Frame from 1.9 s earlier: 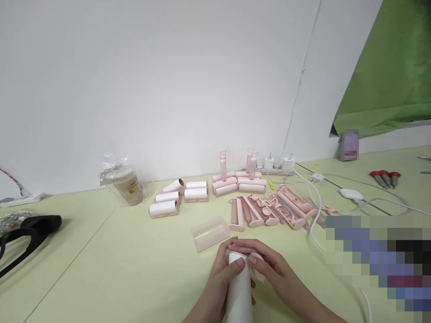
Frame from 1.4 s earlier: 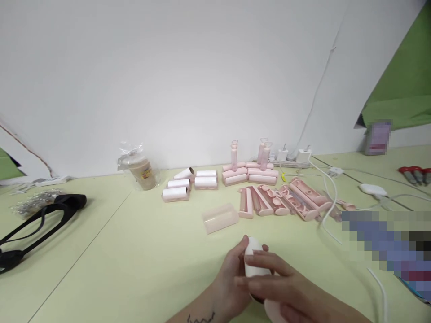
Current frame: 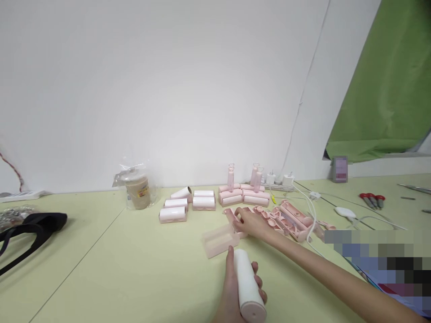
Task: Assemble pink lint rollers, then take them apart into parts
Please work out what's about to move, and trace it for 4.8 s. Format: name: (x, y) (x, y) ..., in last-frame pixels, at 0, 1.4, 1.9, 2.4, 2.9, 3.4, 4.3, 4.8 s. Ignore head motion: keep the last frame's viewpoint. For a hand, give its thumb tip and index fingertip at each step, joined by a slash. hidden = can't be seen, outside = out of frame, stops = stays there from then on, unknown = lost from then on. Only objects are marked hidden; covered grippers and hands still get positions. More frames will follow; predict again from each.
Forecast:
white lint paper roll: (248, 284) (250, 286) (236, 268) (239, 267) (246, 271) (263, 295) (241, 261) (269, 259)
pink roller frame: (234, 220) (249, 223) (254, 258) (253, 258) (261, 277) (274, 310) (254, 258) (265, 240)
round pink end cap: (254, 311) (256, 315) (247, 294) (255, 301) hidden hidden hidden hidden
left hand: (233, 244)/(250, 262) (235, 248)/(252, 263) (219, 239)/(237, 248) (242, 246)/(228, 236) (274, 270)/(244, 240) outside/(268, 288) (260, 278)/(241, 236) (205, 257)/(201, 240)
right hand: (235, 220)/(237, 218) (246, 224)/(251, 228) (252, 258)/(247, 246) (254, 258)/(247, 249) (266, 258)/(252, 255) (283, 302)/(276, 298) (262, 278)/(247, 260) (269, 238)/(256, 234)

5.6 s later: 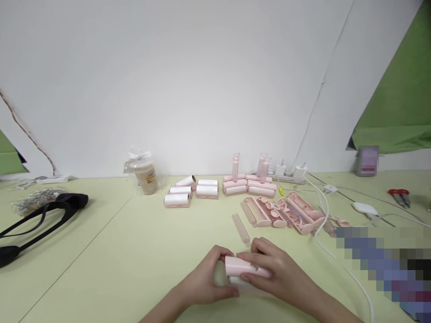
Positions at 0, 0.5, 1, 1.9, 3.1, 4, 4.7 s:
white lint paper roll: (242, 281) (252, 286) (253, 286) (252, 286) (256, 285) (253, 282) (259, 285)
translucent roller cover: (248, 291) (254, 292) (255, 293) (254, 294) (252, 291) (251, 289) (260, 288)
pink roller frame: (245, 266) (252, 270) (250, 271) (249, 272) (266, 274) (249, 274) (267, 277)
translucent pink handle tube: (240, 228) (242, 232) (258, 249) (252, 253) (255, 249) (259, 259) (262, 260)
pink heart-shaped handle cap: hidden hidden hidden hidden (270, 200) (257, 233) (258, 239)
left hand: (236, 298)/(232, 259) (234, 295)/(231, 258) (235, 295)/(231, 257) (235, 295)/(232, 258) (265, 259)/(268, 264) (267, 265)/(263, 266) (269, 243)/(255, 258)
right hand: (243, 275)/(235, 262) (229, 225)/(232, 219) (260, 247)/(249, 226) (256, 255)/(250, 248) (274, 202)/(270, 205) (253, 239)/(243, 243) (254, 248)/(238, 240)

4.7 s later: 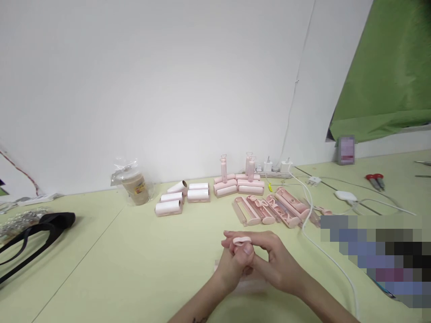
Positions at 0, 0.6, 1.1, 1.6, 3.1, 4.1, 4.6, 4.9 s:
white lint paper roll: (245, 286) (249, 287) (253, 286) (249, 282) (221, 191) (226, 191) stops
translucent roller cover: (251, 288) (249, 292) (253, 292) (249, 288) (220, 195) (226, 194) stops
pink roller frame: (253, 277) (255, 274) (257, 277) (253, 272) (221, 184) (225, 185) stops
translucent pink handle tube: (245, 262) (241, 262) hidden hidden (222, 175) stops
pink heart-shaped handle cap: (242, 240) (241, 237) (243, 236) (241, 239) (224, 161) stops
white lint paper roll: (167, 206) (167, 206) (167, 206) (167, 206) (167, 206) (167, 206) (175, 227) (181, 237)
translucent roller cover: (168, 213) (168, 213) (168, 213) (168, 213) (168, 213) (168, 212) (173, 235) (183, 252)
left hand: (252, 244)/(242, 260) (221, 251)/(242, 261) (244, 242)/(252, 246) (256, 250)/(251, 252) (193, 227)/(194, 229) (180, 209)/(154, 207) (184, 235)/(162, 220) (185, 247)/(168, 226)
right hand: (239, 250)/(224, 244) (222, 241)/(207, 256) (220, 234)/(204, 234) (240, 237)/(213, 236) (218, 166)/(218, 166) unknown

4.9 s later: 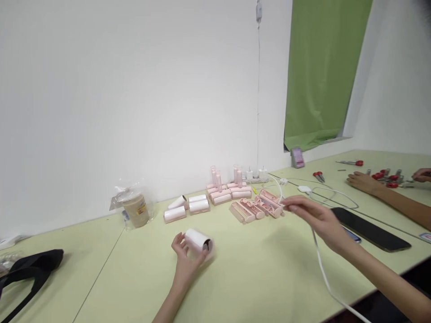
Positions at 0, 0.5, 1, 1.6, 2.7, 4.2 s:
white lint paper roll: (198, 240) (238, 232) (257, 228) (261, 208) (243, 255) (243, 228)
translucent roller cover: (202, 253) (246, 250) (252, 226) (224, 227) (221, 220) (221, 220)
left hand: (203, 248)/(182, 235) (236, 240)/(224, 222) (260, 242)/(258, 220) (227, 235)/(210, 216) (236, 233)/(238, 234) unknown
right hand: (292, 208)/(285, 207) (255, 233)/(244, 221) (248, 216)/(238, 223) (258, 200)/(248, 205) (244, 230)/(234, 231) (248, 243)/(237, 234)

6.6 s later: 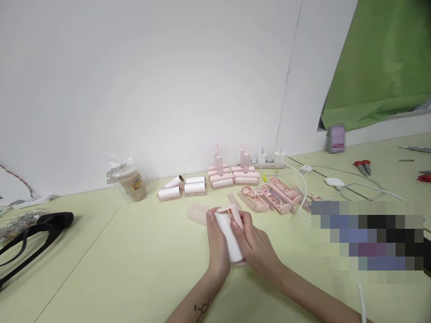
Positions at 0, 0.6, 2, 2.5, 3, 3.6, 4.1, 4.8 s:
white lint paper roll: (229, 237) (219, 253) (209, 234) (235, 223) (232, 239) (235, 244) stops
translucent roller cover: (198, 214) (198, 214) (198, 214) (207, 221) (235, 248) stops
pink roller frame: (237, 222) (225, 271) (220, 238) (237, 211) (232, 230) (234, 234) stops
translucent pink handle tube: (234, 202) (234, 202) (234, 202) (234, 202) (234, 202) (233, 202) (234, 210) (229, 218)
left hand: (212, 212)/(224, 214) (241, 272)/(231, 236) (223, 225)/(212, 212) (201, 228)/(191, 205) (226, 256)/(218, 233) (226, 257)/(218, 234) stops
right hand: (235, 222)/(233, 220) (237, 248)/(240, 241) (226, 248)/(220, 224) (241, 215)/(235, 207) (238, 234)/(231, 227) (232, 204)/(232, 207) (230, 205)/(229, 201) (230, 221)/(230, 214)

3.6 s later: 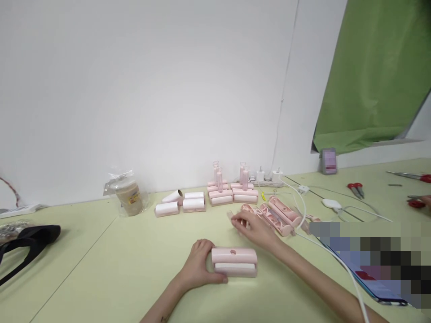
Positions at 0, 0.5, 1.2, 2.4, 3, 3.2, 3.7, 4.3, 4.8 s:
translucent roller cover: (236, 274) (231, 275) (232, 274) (232, 272) (240, 271) (243, 269) (252, 261) (246, 272) (240, 281)
translucent pink handle tube: (234, 221) (234, 229) (230, 237) (233, 241) (232, 241) (230, 247) (232, 244) (231, 247) (234, 246)
pink heart-shaped handle cap: hidden hidden hidden hidden (241, 213) (230, 224) (230, 221) (229, 224) (233, 221)
left hand: (226, 283)/(217, 255) (226, 286)/(216, 256) (227, 286)/(217, 257) (220, 280)/(210, 239) (221, 216)/(242, 234) (217, 216)/(234, 244) (220, 217)/(235, 230) (228, 222)/(231, 231) (235, 227)/(241, 233)
right hand: (233, 222)/(232, 226) (230, 223)/(230, 219) (231, 241)/(231, 233) (251, 210)/(252, 207) (233, 221)/(232, 209) (225, 233)/(222, 224) (226, 229)/(222, 227) (225, 229)/(214, 227) (227, 228)/(220, 223)

